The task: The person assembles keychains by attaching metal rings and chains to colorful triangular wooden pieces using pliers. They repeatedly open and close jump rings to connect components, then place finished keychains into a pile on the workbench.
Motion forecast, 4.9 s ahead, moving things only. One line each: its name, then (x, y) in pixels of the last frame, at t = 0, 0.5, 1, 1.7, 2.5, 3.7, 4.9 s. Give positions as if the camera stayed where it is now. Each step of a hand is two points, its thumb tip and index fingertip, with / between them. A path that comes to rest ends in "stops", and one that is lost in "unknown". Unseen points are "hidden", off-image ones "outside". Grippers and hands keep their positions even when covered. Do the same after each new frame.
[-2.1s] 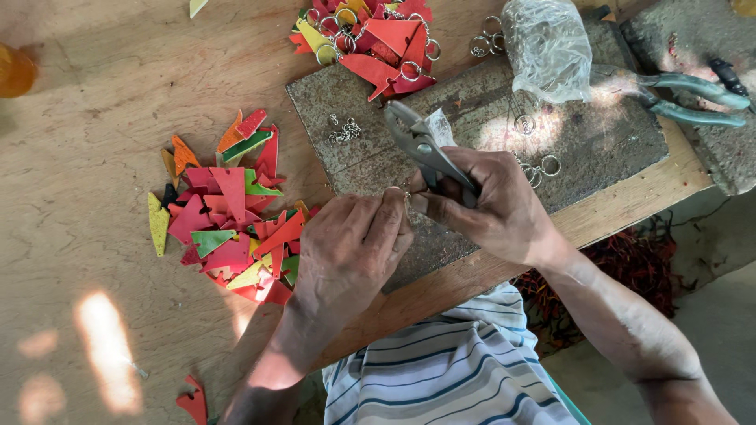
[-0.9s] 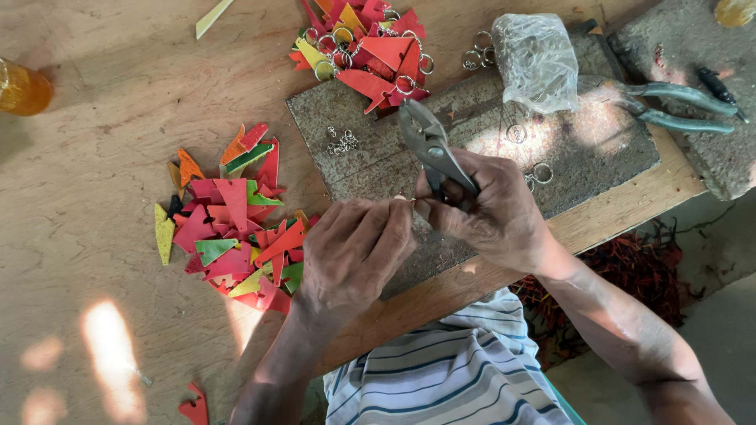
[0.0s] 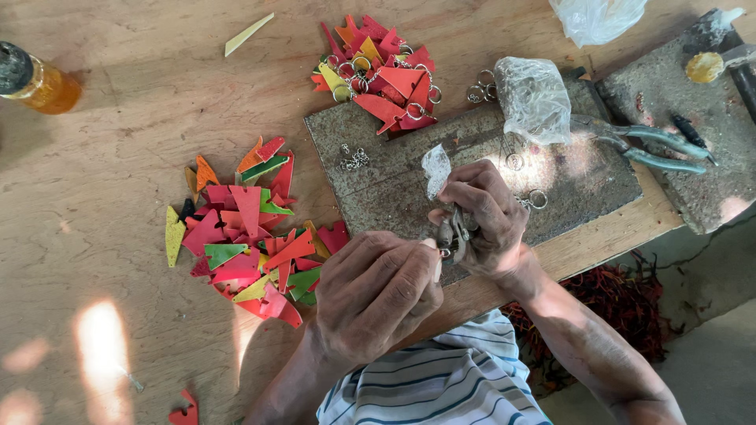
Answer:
gray metal pliers: (458, 229) (461, 229) (459, 229) (461, 228) (436, 209) (388, 243) (388, 243)
red triangular keychain with ring: (442, 251) (445, 258) (442, 258) (444, 259) (415, 238) (388, 103) (388, 103)
left hand: (433, 263)/(430, 247) (438, 267)/(434, 249) (437, 266)/(431, 250) (439, 268)/(433, 248) (406, 246)/(404, 228) (305, 203)/(280, 179) (327, 192)/(320, 187)
right hand: (422, 216)/(441, 192) (430, 212)/(449, 187) (424, 221)/(445, 191) (433, 203)/(446, 196) (440, 228)/(459, 207) (400, 131)/(395, 92) (462, 216)/(457, 205)

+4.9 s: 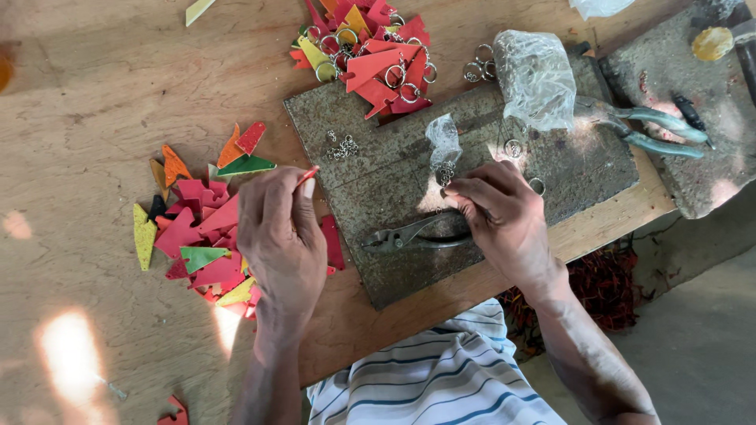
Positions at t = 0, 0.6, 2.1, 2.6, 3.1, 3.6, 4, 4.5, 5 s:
red triangular wooden piece: (307, 177) (332, 195) (372, 227) (363, 224) (387, 213) (369, 229) (390, 224) (388, 234) (384, 236)
tiny metal jump ring: (444, 192) hidden (398, 209) (393, 219) (399, 207) (399, 229) (402, 220) (404, 222) hidden
left hand: (306, 177)/(298, 173) (342, 193)/(328, 172) (388, 226)/(386, 210) (390, 224)/(387, 212) (388, 223)/(391, 213) (392, 234)/(393, 223) (389, 223)/(397, 212) (398, 230)/(401, 221) (405, 229)/(406, 225)
right hand: (456, 198)/(452, 188) (458, 216)/(440, 208) (407, 209)/(412, 192) (400, 225)/(405, 220) (411, 210)/(410, 207) (403, 231)/(407, 225) (409, 219)/(415, 212) (410, 221)/(417, 214) (523, 181)/(537, 150)

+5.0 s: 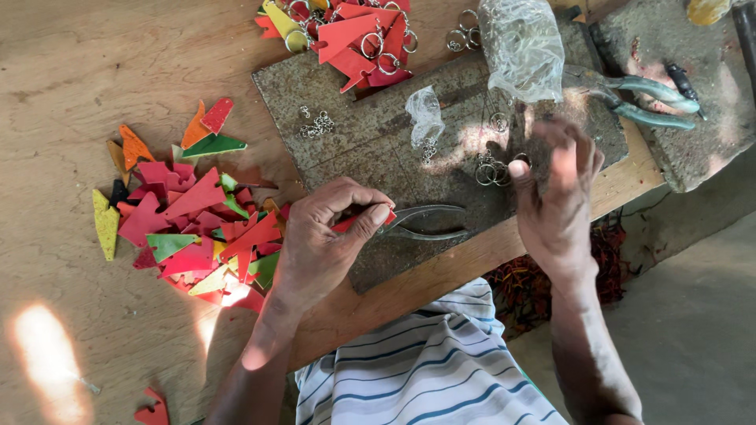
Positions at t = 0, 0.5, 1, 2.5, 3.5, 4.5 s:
red triangular wooden piece: (364, 218) (367, 216) (363, 205) (345, 205) (339, 203) (352, 203)
metal key ring with chain: (499, 123) (455, 148) (444, 151) (369, 160) (382, 162) (364, 159)
small cluster of metal key rings: (496, 172) (454, 190) (448, 187) hidden hidden hidden
left hand: (386, 211)/(387, 207) (382, 209)/(385, 204) (371, 200)/(373, 200) (361, 195)/(364, 188) (354, 189)/(358, 184) (356, 191)/(363, 186)
right hand: (511, 161)/(526, 129) (471, 156)/(462, 131) (442, 147)/(452, 149) (374, 164)/(383, 148) (383, 167)/(391, 156) (372, 165)/(381, 149)

